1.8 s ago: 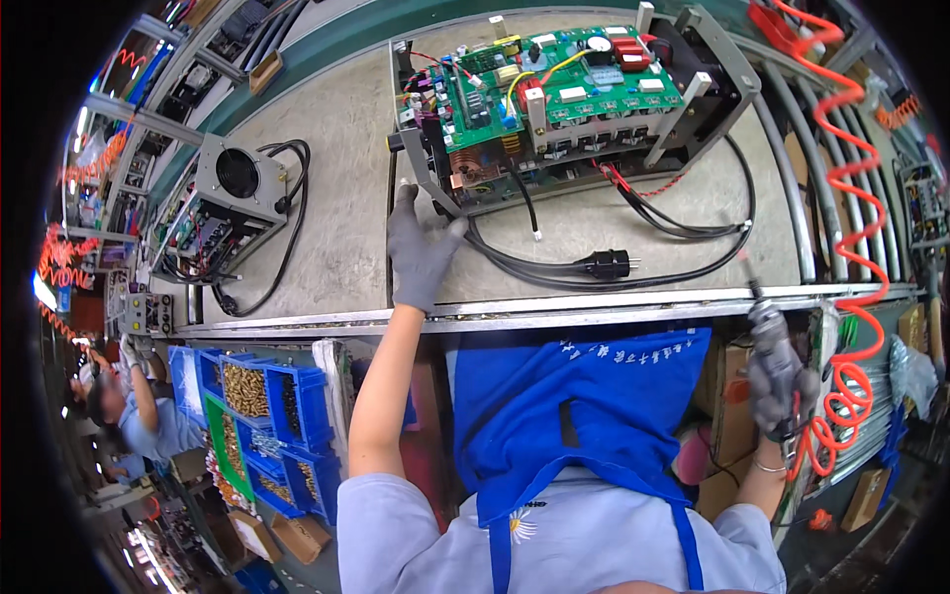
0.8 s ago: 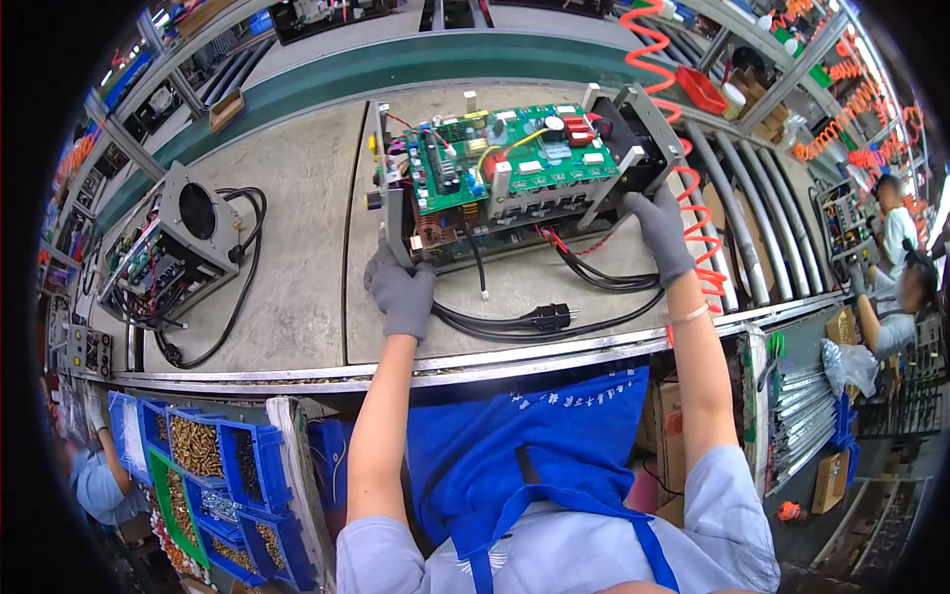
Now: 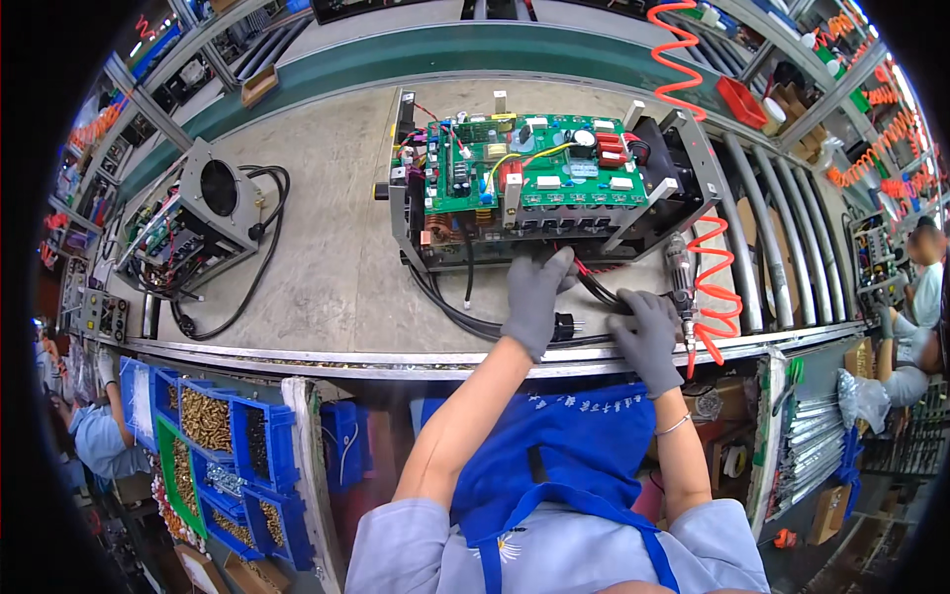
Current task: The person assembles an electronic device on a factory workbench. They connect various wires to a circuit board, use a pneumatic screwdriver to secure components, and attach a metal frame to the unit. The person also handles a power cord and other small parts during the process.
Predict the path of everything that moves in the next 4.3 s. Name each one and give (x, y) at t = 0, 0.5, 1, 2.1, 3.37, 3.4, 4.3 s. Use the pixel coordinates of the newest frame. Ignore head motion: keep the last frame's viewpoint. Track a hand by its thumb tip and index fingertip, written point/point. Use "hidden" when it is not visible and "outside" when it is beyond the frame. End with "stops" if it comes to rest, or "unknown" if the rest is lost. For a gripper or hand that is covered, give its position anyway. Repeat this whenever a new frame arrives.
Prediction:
twisted red and black wire: (580, 283) (551, 301) (609, 285) (612, 242) (643, 245) (644, 244) (681, 213)
black sleeved cable with red and green leads: (601, 293) (598, 302) (598, 302) (598, 302) (589, 285) (592, 286) (692, 311)
left hand: (564, 251)/(563, 254) (605, 449)/(608, 455) (537, 370)/(539, 353) (576, 292)/(561, 246) (616, 315)/(626, 287) (618, 314)/(627, 290) (667, 327)/(671, 280)
right hand: (616, 317)/(626, 290) (566, 359)/(545, 334) (593, 347)/(567, 324) (623, 223)/(616, 215) (641, 161)/(649, 160) (642, 160)/(650, 159) (691, 300)/(686, 255)

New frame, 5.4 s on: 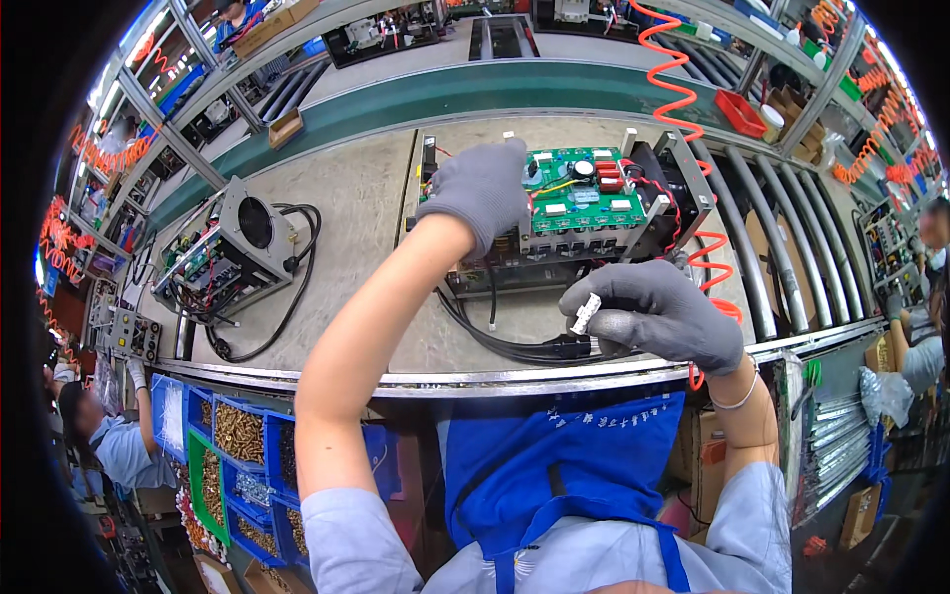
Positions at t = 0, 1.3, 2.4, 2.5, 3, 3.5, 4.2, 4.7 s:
black sleeved cable with red and green leads: hidden (579, 236) (561, 236) (557, 236) (553, 232) (551, 239) (566, 232) (555, 260)
left hand: (517, 194)/(508, 166) (524, 237)/(519, 220) (546, 249)/(523, 244) (536, 226)/(520, 225) (566, 228)/(541, 225) (565, 244)/(553, 232) (546, 226)/(547, 224) (461, 283)/(429, 263)
right hand: (589, 324)/(570, 309) (528, 201)/(559, 194) (549, 202)/(543, 208) (549, 200)/(542, 205) (517, 202)/(552, 205) (515, 213)/(552, 223) (518, 212)/(558, 223) (500, 229)/(558, 229)

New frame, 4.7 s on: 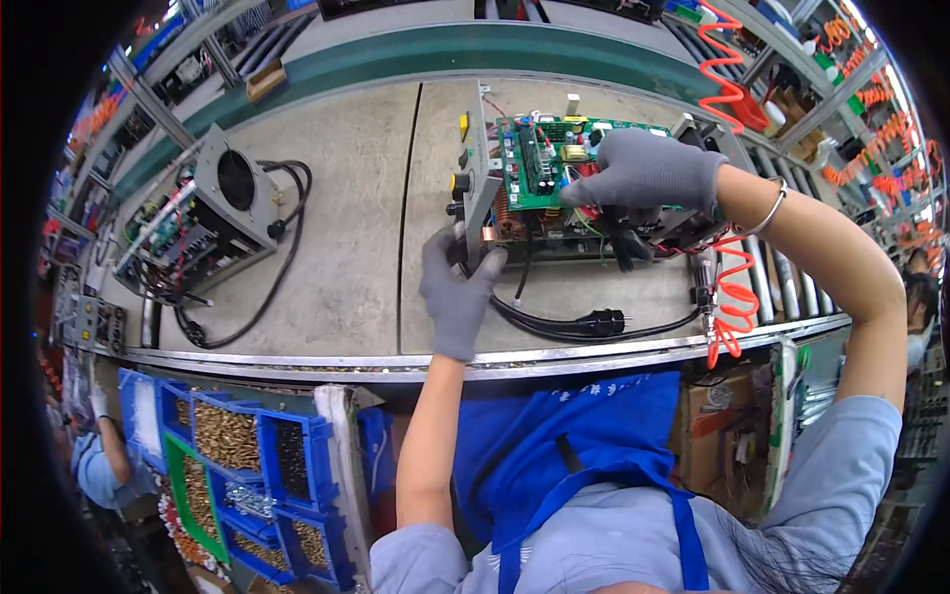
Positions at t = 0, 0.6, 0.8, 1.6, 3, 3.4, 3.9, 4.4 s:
left hand: (493, 254)/(451, 230) (474, 248)/(443, 210) (448, 250)/(418, 212) (480, 199)/(451, 159) (465, 213)/(468, 192) (481, 208)/(463, 173) (480, 215)/(473, 191) (426, 199)/(430, 174)
right hand: (566, 199)/(620, 205) (511, 270)/(529, 266) (496, 286)/(506, 281) (516, 294)/(519, 257) (502, 269)/(524, 260) (488, 269)/(493, 261) (509, 265)/(517, 253) (492, 258)/(490, 282)

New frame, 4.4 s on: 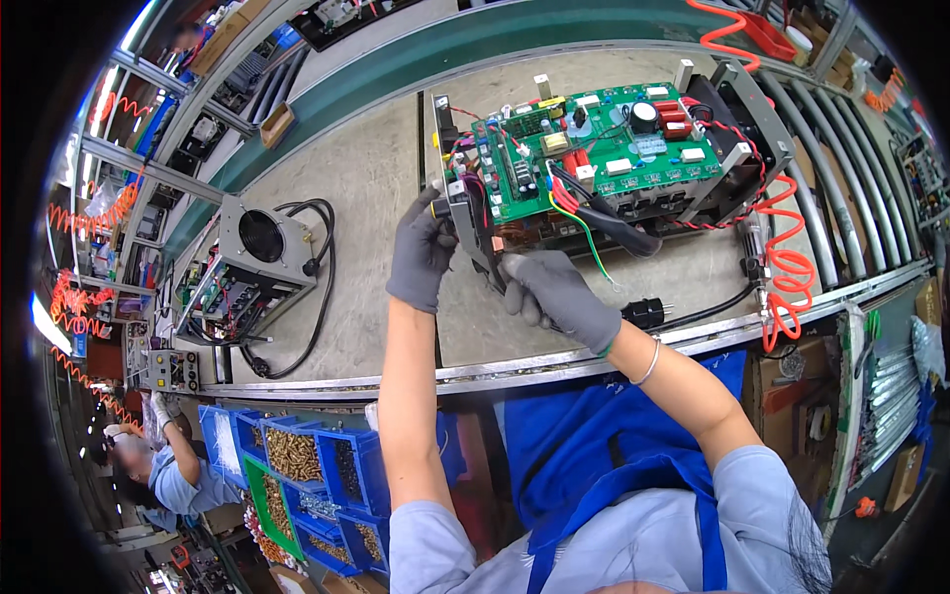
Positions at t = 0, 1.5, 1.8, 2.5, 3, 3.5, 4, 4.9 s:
left hand: (440, 214)/(441, 186) (452, 292)/(481, 291) (500, 312)/(481, 285) (480, 157)/(490, 82) (473, 166)/(492, 100) (469, 163)/(482, 93) (467, 152)/(477, 75) (467, 153)/(484, 104)
right hand: (505, 268)/(510, 290) (490, 260)/(496, 244) (482, 115)/(496, 104) (524, 130)/(527, 115) (530, 136)/(536, 127) (527, 134)/(530, 127) (521, 131)/(518, 124) (522, 125)/(522, 119)

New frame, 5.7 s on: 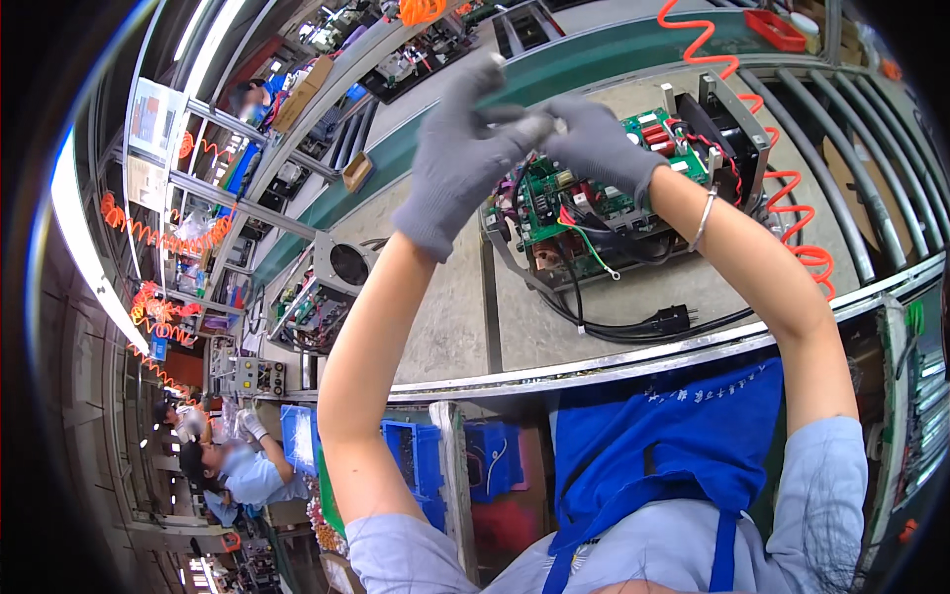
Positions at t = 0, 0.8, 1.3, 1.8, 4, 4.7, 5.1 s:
open welder chassis with green circuit board: (620, 190) (620, 187) (597, 185) stops
left hand: (546, 121)/(505, 72) (557, 282)/(529, 262) (540, 282)/(527, 278) (611, 390)/(583, 359) (685, 385)/(687, 363) (687, 393)/(694, 367) (719, 406)/(729, 378)
right hand: (537, 129)/(539, 115) (758, 103)/(749, 98) (719, 106)/(717, 98) (925, 372)/(941, 360) unknown

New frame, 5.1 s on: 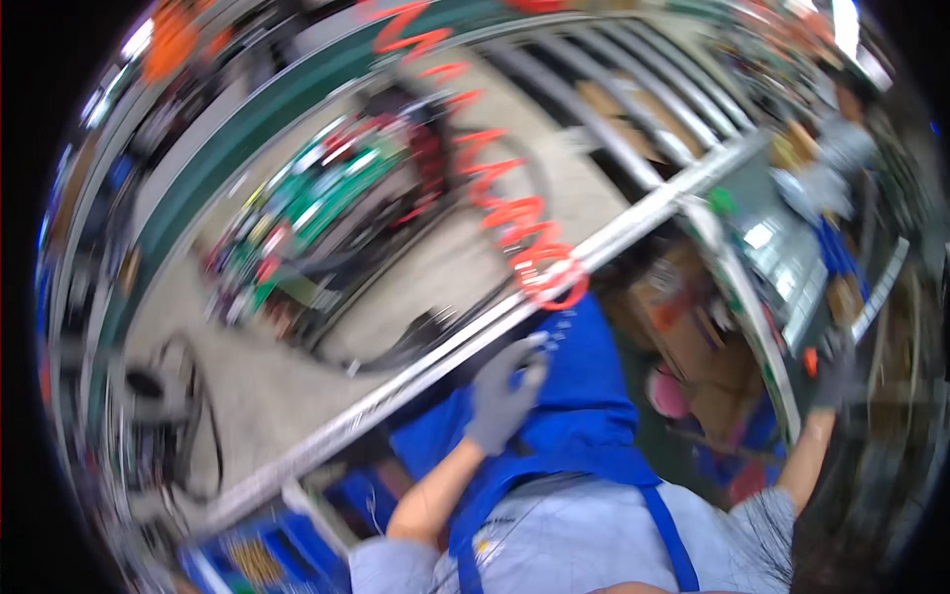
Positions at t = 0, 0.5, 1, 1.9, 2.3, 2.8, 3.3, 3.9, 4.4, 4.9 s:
long silver metal rail: (879, 293) (413, 282) (383, 149) (347, 216) (322, 219) (301, 212) (322, 191) (327, 202) (347, 200) (335, 203)
long silver metal rail: (874, 300) (433, 347) (406, 309) stops
left hand: (542, 367)/(541, 338) (444, 331)/(447, 307) (437, 308)/(453, 294) (262, 250)/(247, 221) (257, 223)/(250, 206) (342, 169)/(332, 104) (365, 157)/(354, 136) (379, 163)/(368, 141) (396, 172)/(393, 147) (390, 171)/(387, 147)
right hand: (846, 332)/(842, 322) (554, 277)/(545, 261) (555, 200)/(542, 193) (497, 195)/(511, 192) (432, 165)/(455, 149) (391, 141)/(418, 119) (421, 141)/(434, 137) (378, 290)/(378, 272) (383, 285)/(370, 253) (386, 288)/(383, 266)

